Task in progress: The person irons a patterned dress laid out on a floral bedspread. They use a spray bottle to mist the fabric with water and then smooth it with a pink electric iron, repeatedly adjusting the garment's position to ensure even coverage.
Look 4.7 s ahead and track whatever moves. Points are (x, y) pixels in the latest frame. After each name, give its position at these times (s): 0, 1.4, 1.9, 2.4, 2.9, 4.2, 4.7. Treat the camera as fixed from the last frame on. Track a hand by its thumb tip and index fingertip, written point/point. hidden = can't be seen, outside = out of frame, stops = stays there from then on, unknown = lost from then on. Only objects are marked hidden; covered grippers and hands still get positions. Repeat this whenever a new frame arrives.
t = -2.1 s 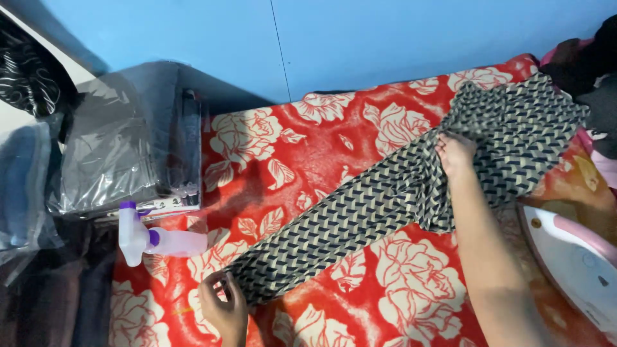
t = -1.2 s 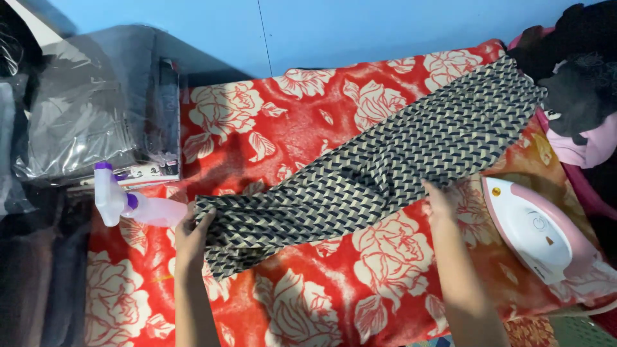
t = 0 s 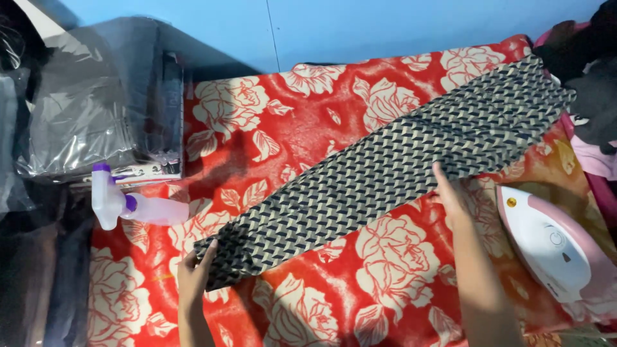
black and cream patterned garment: (395, 166) (391, 183) (405, 170) (403, 167) (435, 192) (398, 182) (391, 136)
left hand: (214, 244)/(215, 256) (193, 263)/(171, 265) (213, 251)/(205, 238) (193, 258)/(187, 254) (184, 285)/(162, 288) (196, 275)/(201, 279) (134, 242)/(133, 231)
right hand: (435, 163)/(433, 186) (500, 154)/(499, 160) (488, 77)/(485, 85) (547, 63)/(546, 53) (578, 55)/(569, 46) (524, 154)/(544, 165) (568, 63)/(552, 62)

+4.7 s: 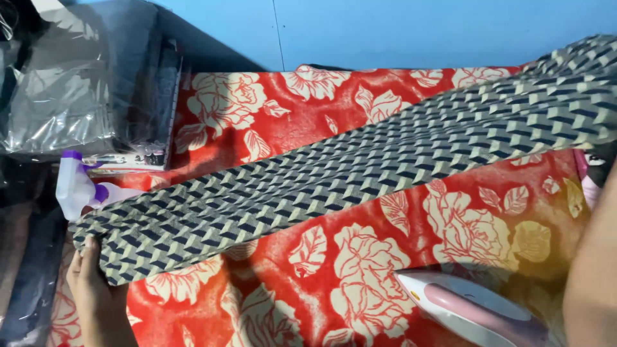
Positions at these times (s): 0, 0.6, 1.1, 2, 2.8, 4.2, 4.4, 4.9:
black and cream patterned garment: (371, 162) (363, 174) (350, 182) (358, 184) (351, 175) (350, 192) (348, 192) (353, 188)
left hand: (94, 238)/(97, 226) (152, 260)/(158, 284) (145, 257)/(145, 277) (313, 261)/(321, 228) (341, 225)/(347, 199) (295, 264)/(294, 260) (288, 242)/(292, 220) (302, 236)/(306, 225)
right hand: (573, 107)/(558, 103) (461, 188)/(497, 151) (454, 186)/(479, 159) (450, 212)/(463, 197) (415, 191)/(420, 183) (357, 230)/(347, 211) (337, 236)/(331, 228) (334, 224)/(330, 219)

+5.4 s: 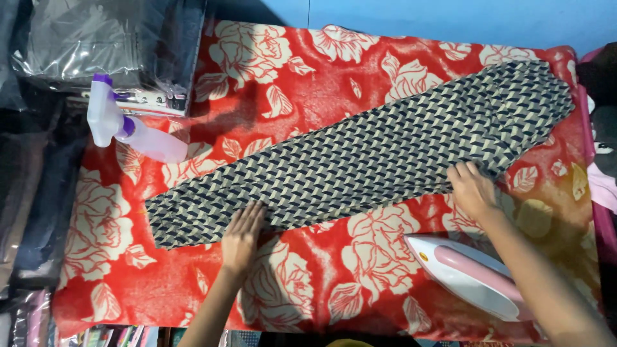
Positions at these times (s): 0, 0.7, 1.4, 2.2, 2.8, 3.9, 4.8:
black and cream patterned garment: (376, 157) (379, 159) (379, 159) (379, 159) (395, 169) (397, 150) (388, 159)
left hand: (259, 222)/(264, 212) (278, 236)/(280, 209) (225, 192)/(195, 172) (348, 189)/(335, 155) (400, 182)/(384, 137) (432, 179)/(442, 161) (428, 212)/(435, 180)
right hand: (454, 187)/(452, 176) (361, 207)/(363, 204) (427, 114)/(423, 98) (386, 165)/(377, 141) (512, 76)/(539, 77) (446, 202)/(450, 189) (476, 203)/(471, 198)

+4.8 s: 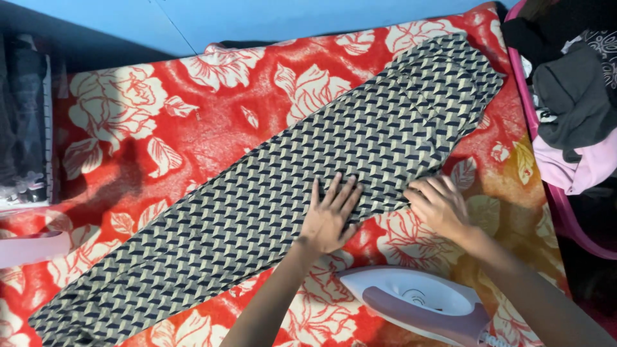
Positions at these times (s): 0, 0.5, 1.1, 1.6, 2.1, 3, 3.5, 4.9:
black and cream patterned garment: (304, 178) (306, 179) (321, 181) (321, 181) (321, 181) (298, 185) (288, 179) (269, 188)
pink and white electric iron: (416, 304) (416, 304) (416, 304) (416, 304) (416, 304) (416, 304) (416, 304) (263, 226)
translucent spray bottle with purple nozzle: (24, 251) (24, 251) (24, 251) (24, 251) (74, 206) outside (117, 304) (39, 202)
left hand: (360, 223)/(362, 186) (345, 234)/(363, 213) (266, 215)/(246, 190) (151, 243)/(113, 238) (122, 266)/(110, 267) (110, 263)/(116, 266) (111, 265)/(127, 270) (113, 275)/(91, 277)
right hand: (413, 199)/(407, 194) (421, 198)/(415, 193) (436, 197)/(430, 185) (229, 232)/(227, 193) (78, 156)/(100, 133) (283, 341)/(285, 310) (100, 289)/(92, 270) (260, 218)/(297, 193)

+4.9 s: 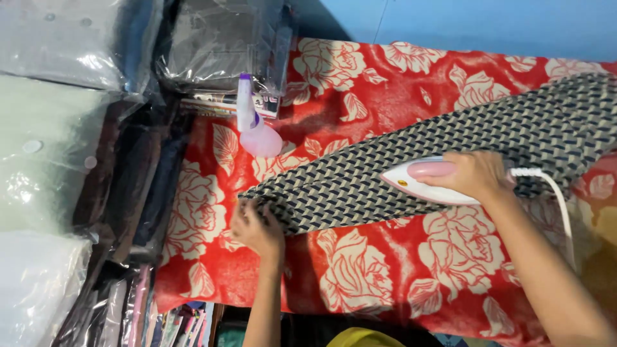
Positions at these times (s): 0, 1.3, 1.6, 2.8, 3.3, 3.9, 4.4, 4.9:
black and cream patterned garment: (443, 154) (433, 149) (433, 149) (425, 155) (426, 157) (425, 153) (421, 158) (424, 159)
pink and white electric iron: (443, 179) (397, 164) (399, 172) (321, 177) (349, 168) (367, 172) (308, 180) (309, 179)
left hand: (265, 206)/(255, 200) (329, 200)/(317, 174) (332, 208)/(313, 167) (254, 197)/(248, 206) (253, 197)/(247, 206) (246, 199)/(244, 206) stops
right hand: (420, 181)/(447, 171) (381, 176)/(397, 160) (382, 184)/(397, 168) (296, 186)/(319, 170) (325, 178)/(347, 161) (346, 184)/(367, 165) (284, 190)/(306, 171) (282, 184)/(307, 169)

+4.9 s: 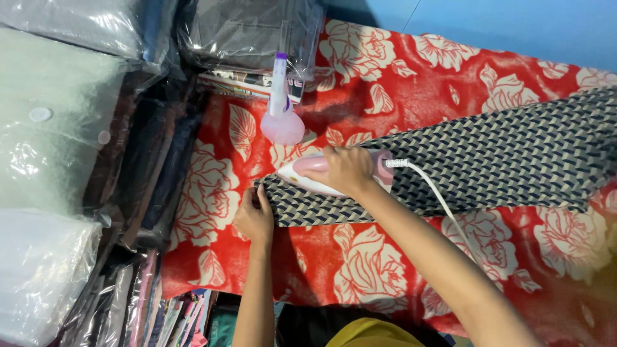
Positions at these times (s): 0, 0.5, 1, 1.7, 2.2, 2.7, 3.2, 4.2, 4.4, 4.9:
black and cream patterned garment: (458, 164) (454, 165) (464, 166) (456, 171) (462, 166) (460, 168) (455, 166) (465, 165) (466, 166) (463, 175)
pink and white electric iron: (335, 172) (451, 169) (451, 199) (384, 204) (354, 206) (357, 210) (326, 229) (451, 219) (438, 239) (500, 285)
left hand: (261, 187)/(256, 192) (271, 189)/(263, 204) (271, 191)/(262, 206) (269, 191)/(261, 204) (270, 190)/(262, 204) (266, 192)/(263, 206) (265, 191)/(263, 202) (275, 195)/(267, 203) (277, 194)/(266, 199) (271, 186)/(251, 187)
right hand: (303, 174)/(331, 160) (428, 155)/(456, 152) (427, 202)/(453, 197) (351, 211)/(377, 200) (318, 217)/(345, 202) (340, 196)/(362, 194) (307, 215)/(310, 192) (449, 190)/(455, 173) (428, 217)/(429, 194) (495, 270)/(497, 241)

